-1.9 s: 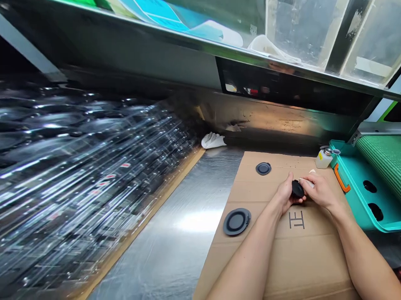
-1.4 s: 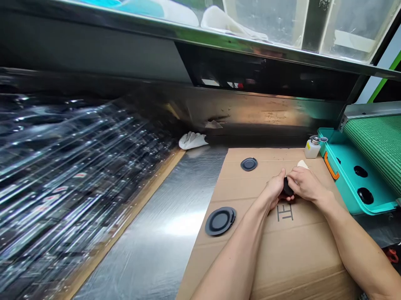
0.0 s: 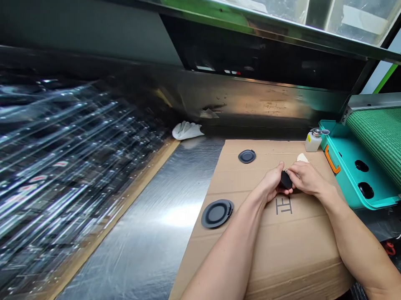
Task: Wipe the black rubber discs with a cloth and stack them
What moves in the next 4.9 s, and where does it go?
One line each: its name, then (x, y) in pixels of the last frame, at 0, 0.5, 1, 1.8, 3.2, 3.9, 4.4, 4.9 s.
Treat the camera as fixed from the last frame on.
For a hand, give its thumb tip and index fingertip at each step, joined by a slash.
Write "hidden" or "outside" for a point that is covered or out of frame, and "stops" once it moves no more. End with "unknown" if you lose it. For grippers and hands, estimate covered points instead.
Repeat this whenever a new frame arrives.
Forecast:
black rubber disc: (286, 179) (287, 181) (286, 182) (275, 169) (271, 163) (279, 166) (288, 164) (285, 173)
white cloth glove rag: hidden hidden hidden (297, 177) (299, 195) stops
cream half-round wiping pad: (303, 158) (303, 158) (303, 158) (303, 158) (304, 161) (290, 156) (296, 162) (296, 161)
left hand: (284, 163)/(294, 177) (286, 164)/(295, 179) (286, 165)/(296, 176) (272, 161)/(288, 165) (260, 156)/(273, 153) (274, 159)/(283, 158) (296, 171)/(275, 147) (284, 166)/(283, 164)
right hand: (290, 172)/(293, 180) (290, 174)/(294, 182) (289, 173)/(290, 179) (296, 176)/(295, 174) (299, 164)/(300, 161) (287, 168)/(285, 163) (296, 167)/(295, 164) (296, 166)/(295, 163)

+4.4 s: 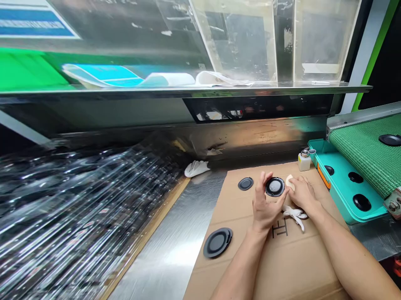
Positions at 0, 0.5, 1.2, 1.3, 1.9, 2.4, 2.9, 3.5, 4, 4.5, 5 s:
black rubber disc: (274, 187) (276, 195) (248, 182) (247, 181) (246, 182) stops
black rubber disc: (390, 140) (390, 140) (390, 140) (390, 140) (393, 145) (300, 164) (269, 192) (277, 189) stops
cream half-round wiping pad: (289, 182) (288, 181) (292, 182) (293, 181) (298, 179) (303, 177) (274, 183) (281, 175) (276, 190) (277, 185) (279, 178)
left hand: (284, 191)/(263, 173) (275, 188)/(274, 186) (252, 182)/(246, 172) (251, 183)/(245, 174) (385, 142)/(380, 133) (301, 153)/(293, 158) (270, 180)/(278, 178) (273, 179)/(280, 178) (272, 178)/(280, 177) (273, 181)/(280, 180) (272, 182)/(278, 181)

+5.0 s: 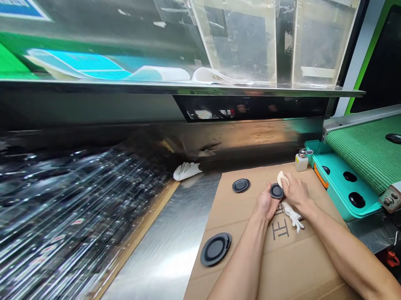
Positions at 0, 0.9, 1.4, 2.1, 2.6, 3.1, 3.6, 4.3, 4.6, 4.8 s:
black rubber disc: (276, 191) (268, 186) (276, 189) (274, 192) (278, 196) (280, 200) (275, 196) (277, 192) (275, 192) (280, 194)
white cloth glove rag: (293, 216) (291, 210) (282, 185) (282, 182) (279, 188) (284, 190) (291, 183) (281, 187) (274, 200) (275, 198)
cream half-round wiping pad: (281, 178) (299, 181) stops
left hand: (269, 183)/(276, 182) (261, 183)/(267, 176) (272, 182)/(278, 177) (268, 178)/(278, 183) (271, 181)/(282, 191) (275, 181)/(285, 192) (270, 183)/(283, 188) (274, 184)/(284, 181) (272, 184)/(281, 183) (275, 185)/(283, 183)
right hand: (279, 186)/(280, 179) (288, 209)/(290, 207) (283, 193)/(280, 193) (287, 181)/(284, 182) (281, 188)/(279, 190) (283, 190)/(281, 192) (288, 183)/(286, 185) (280, 190)/(277, 192) (278, 199)/(275, 201) (284, 185)/(282, 186)

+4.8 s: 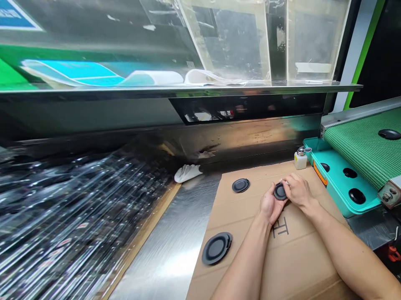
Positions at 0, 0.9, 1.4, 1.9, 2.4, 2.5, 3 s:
black rubber disc: (280, 192) (270, 187) (272, 190) (263, 185) (264, 183) (265, 175) (271, 183)
white cloth glove rag: (274, 196) (274, 190) (277, 187) (280, 184) (292, 197) stops
cream half-round wiping pad: (306, 184) (306, 184) (306, 184) (306, 184) (291, 168) (292, 170) (286, 175)
left hand: (275, 183)/(283, 181) (264, 182)/(271, 177) (272, 181)/(280, 179) (256, 180)/(263, 173) (261, 177)/(261, 173) (268, 178)/(258, 171) (277, 183)/(264, 171)
right hand: (283, 183)/(281, 184) (277, 192)/(274, 194) (274, 186)/(270, 190) (284, 184)/(283, 188) (289, 180)/(290, 179) (292, 179)/(295, 173) (293, 183)/(295, 175)

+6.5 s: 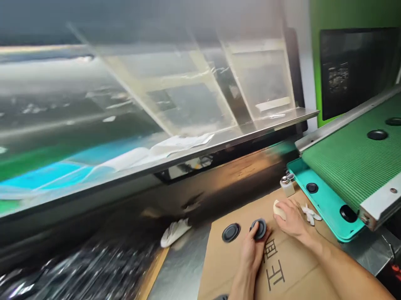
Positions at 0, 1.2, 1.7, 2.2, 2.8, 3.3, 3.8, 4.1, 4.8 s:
black rubber disc: (258, 229) (259, 222) (262, 224) (264, 223) stops
cream half-round wiping pad: (279, 210) (244, 237) (248, 242) (255, 241) (256, 227) (256, 242) (254, 237) (262, 227) (262, 238)
left hand: (260, 223)/(260, 222) (251, 215)/(258, 212) (257, 216)/(264, 210) (258, 216)/(267, 214) (261, 217)/(267, 215) (257, 217)/(264, 214) (259, 218)/(265, 216) (256, 218)/(262, 215) (260, 216)/(268, 217)
right hand: (279, 213)/(278, 206) (264, 225)/(265, 209) (264, 225)/(263, 219) (268, 225)/(266, 223) (268, 217)/(268, 210) (268, 222)/(267, 219) (268, 220)/(267, 214) (272, 211)/(272, 206) (272, 222)/(272, 222)

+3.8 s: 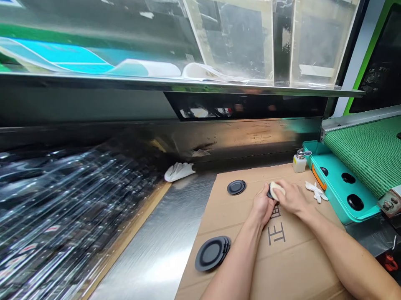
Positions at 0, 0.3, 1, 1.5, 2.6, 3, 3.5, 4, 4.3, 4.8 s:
black rubber disc: (271, 193) (272, 190) (275, 190) (275, 191) (260, 186) (274, 193) (273, 191) (275, 195) (277, 194) (272, 193)
white cloth glove rag: (316, 192) (316, 192) (316, 192) (316, 192) (307, 183) (273, 185) (276, 184) (274, 186) (277, 182) (274, 186)
cream half-round wiping pad: (276, 190) (285, 185) (285, 193) (282, 179) (304, 186) stops
left hand: (268, 183)/(275, 183) (265, 183)/(272, 181) (273, 180)/(278, 184) (271, 182)/(279, 185) (250, 181)/(259, 177) (270, 182)/(277, 183) (269, 182)/(275, 183) (273, 183)/(278, 186) (275, 183)/(280, 185) (268, 184)/(279, 181)
right hand: (278, 187)/(277, 182) (284, 180)/(283, 176) (282, 190)/(280, 190) (282, 180)/(282, 179) (307, 184)/(305, 185) (277, 187)/(275, 186) (276, 189)/(275, 191) (279, 187)/(277, 189) (280, 184)/(279, 186) (277, 188)/(274, 190)

